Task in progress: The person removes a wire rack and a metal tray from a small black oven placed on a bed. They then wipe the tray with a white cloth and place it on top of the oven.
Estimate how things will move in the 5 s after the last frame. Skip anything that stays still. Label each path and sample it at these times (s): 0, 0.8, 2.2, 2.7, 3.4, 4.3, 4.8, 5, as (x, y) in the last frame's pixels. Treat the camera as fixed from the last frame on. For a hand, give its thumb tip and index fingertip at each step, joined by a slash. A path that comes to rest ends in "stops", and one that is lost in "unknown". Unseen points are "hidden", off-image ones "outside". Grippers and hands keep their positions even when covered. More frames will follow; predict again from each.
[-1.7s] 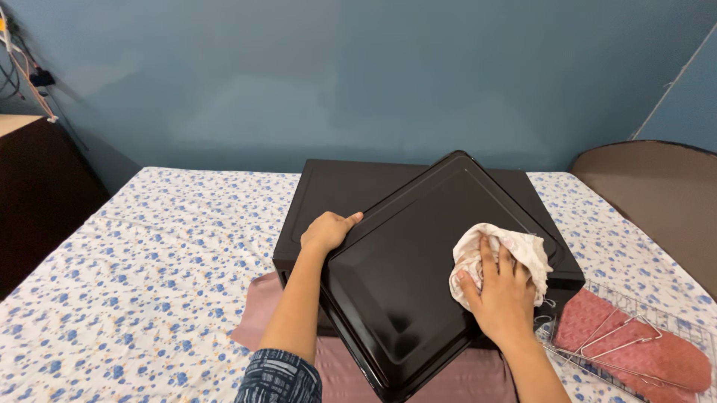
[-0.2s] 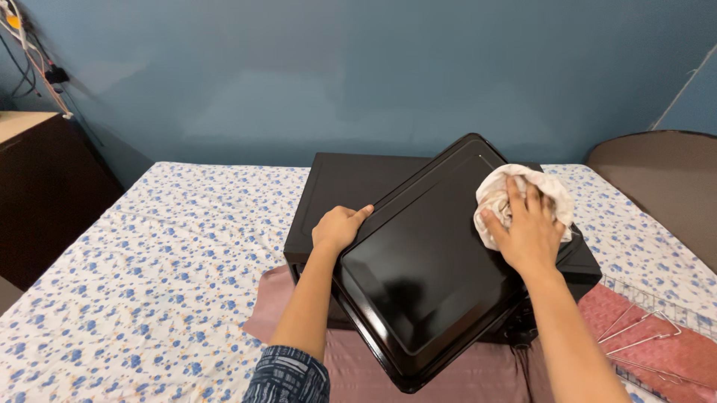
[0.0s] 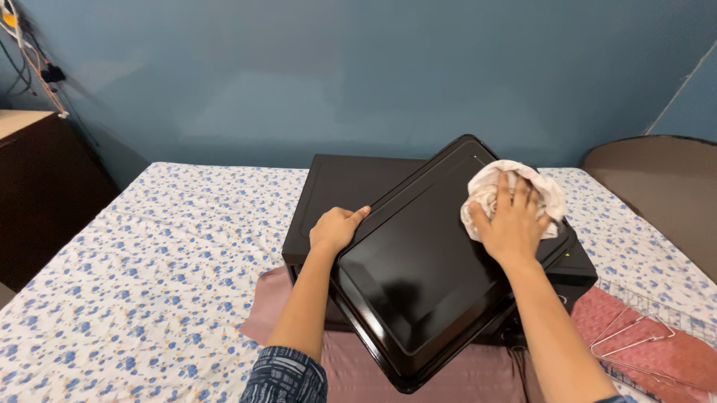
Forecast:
white cloth: (512, 198) (405, 212) (441, 243) (377, 309) (497, 263) (471, 229) (377, 289) (398, 276)
right hand: (471, 206)/(505, 172) (379, 239)/(384, 200) (406, 262)/(434, 219) (356, 349)/(362, 296) (461, 282)/(487, 240) (433, 245)/(465, 207) (356, 323)/(362, 274) (375, 310)/(384, 265)

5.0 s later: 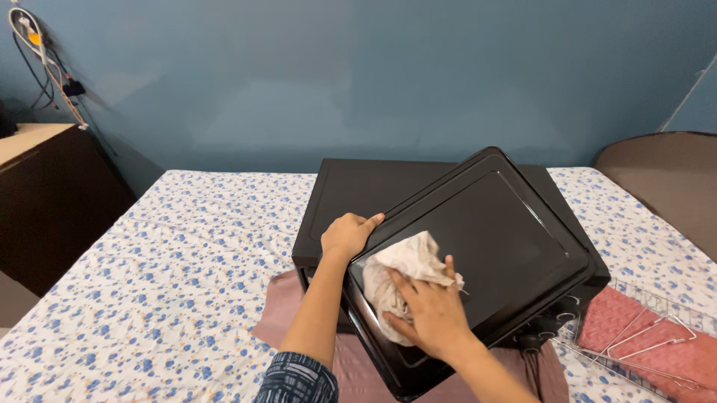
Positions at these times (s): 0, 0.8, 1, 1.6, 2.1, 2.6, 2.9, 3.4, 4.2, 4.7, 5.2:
white cloth: (408, 280) (543, 241) (537, 250) (412, 302) (516, 214) (517, 186) (492, 179) (386, 241) (420, 303) (539, 234) (490, 222)
left hand: (383, 216)/(370, 232) (383, 215)/(369, 234) (385, 216)/(370, 236) (383, 217)/(369, 233) (382, 218)/(368, 237) (379, 215)/(367, 234) (378, 214)/(366, 233) (356, 195)/(355, 232) (387, 213)/(362, 246) stops
right hand: (385, 314)/(393, 269) (504, 253)/(541, 215) (496, 263)/(533, 226) (386, 334)/(396, 286) (481, 230)/(508, 190) (476, 195)/(514, 159) (448, 193)/(474, 153) (353, 278)/(365, 229) (416, 357)/(419, 324) (504, 275)/(528, 241) (456, 260)/(479, 222)

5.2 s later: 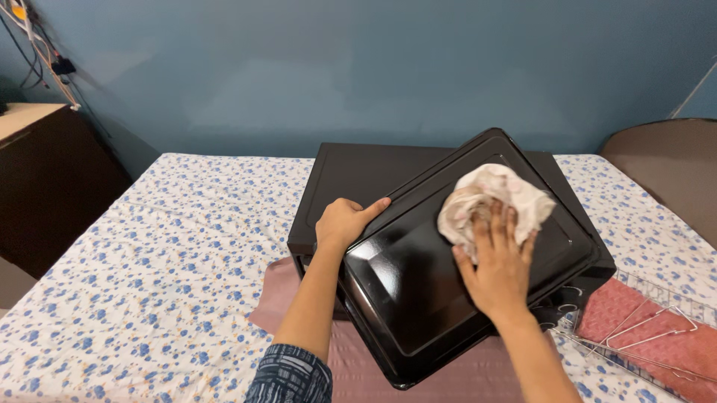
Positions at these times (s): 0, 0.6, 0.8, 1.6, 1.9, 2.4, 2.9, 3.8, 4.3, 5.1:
white cloth: (492, 208) (384, 284) (420, 257) (519, 251) (422, 287) (444, 282) (540, 254) (396, 313) (485, 269) (452, 280)
right hand: (456, 247)/(480, 209) (375, 333)/(376, 289) (405, 305)/(411, 262) (464, 259)/(508, 213) (375, 312)/(397, 249) (410, 302)/(424, 247) (496, 259)/(533, 217) (363, 342)/(375, 280) (447, 282)/(478, 232) (408, 290)/(440, 238)

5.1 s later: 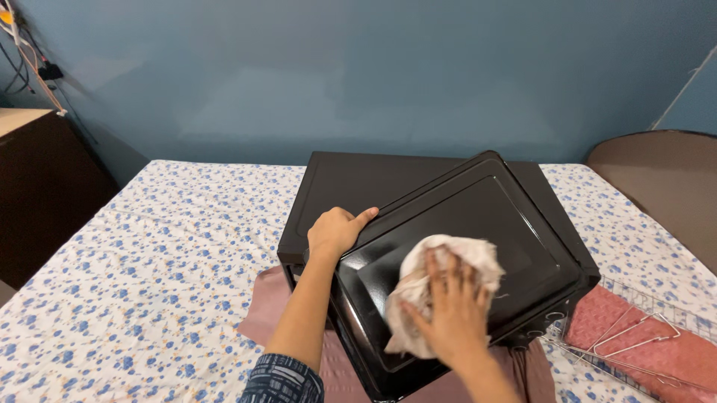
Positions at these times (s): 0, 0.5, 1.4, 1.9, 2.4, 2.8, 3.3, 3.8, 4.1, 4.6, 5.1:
white cloth: (441, 290) (380, 329) (495, 271) (386, 321) (468, 272) (521, 262) (428, 287) (462, 266) (519, 252) (422, 280) (399, 310)
right hand: (398, 300)/(430, 248) (359, 366)/(362, 307) (457, 277)/(493, 236) (354, 350)/(363, 287) (437, 282)/(463, 234) (482, 263)/(522, 228) (391, 303)/(413, 251) (432, 275)/(453, 228) (480, 253)/(519, 217) (387, 297)/(410, 243) (374, 330)/(381, 274)

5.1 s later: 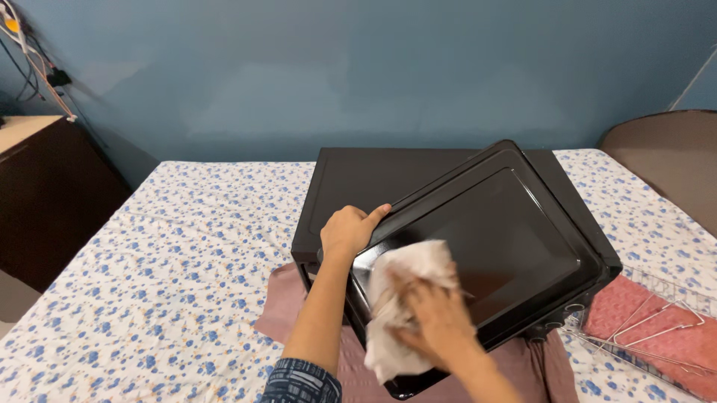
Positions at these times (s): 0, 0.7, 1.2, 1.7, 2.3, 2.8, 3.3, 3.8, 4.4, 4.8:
white cloth: (411, 305) (524, 255) (436, 298) (469, 283) (503, 270) (414, 316) (541, 254) stops
right hand: (386, 326)/(392, 269) (489, 263)/(525, 222) (403, 316)/(423, 265) (448, 296)/(461, 253) (469, 279)/(500, 234) (402, 346)/(397, 293) (513, 256)/(547, 218) stops

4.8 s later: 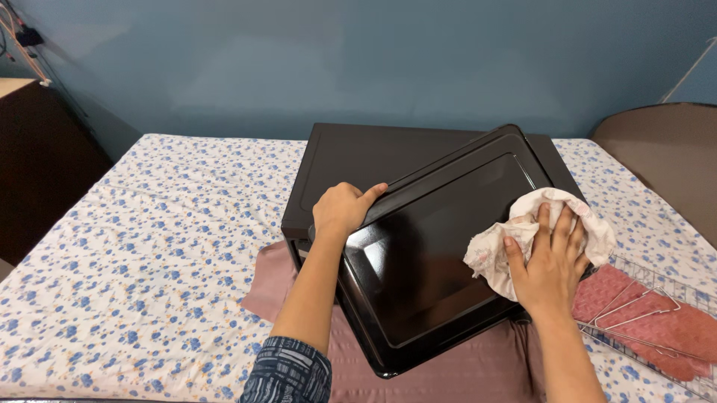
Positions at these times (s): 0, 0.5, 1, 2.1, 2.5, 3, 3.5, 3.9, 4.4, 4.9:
white cloth: (538, 240) (538, 241) (536, 241) (442, 270) (521, 239) (423, 274) (411, 253) (496, 172) (454, 187) (381, 239)
left hand: (386, 186)/(360, 219) (386, 186)/(360, 219) (386, 187)/(360, 218) (385, 186)/(362, 215) (385, 186)/(361, 215) (387, 187)/(363, 213) (385, 186)/(361, 213) (381, 184)/(359, 216) (383, 186)/(361, 212) (363, 193)/(357, 203)
right hand: (507, 240)/(546, 206) (507, 240)/(546, 207) (504, 241)/(544, 208) (421, 277)/(440, 231) (494, 239)/(529, 207) (397, 283)/(423, 236) (394, 264)/(406, 215) (470, 173)/(502, 138) (429, 189)/(460, 154) (356, 257)/(376, 202)

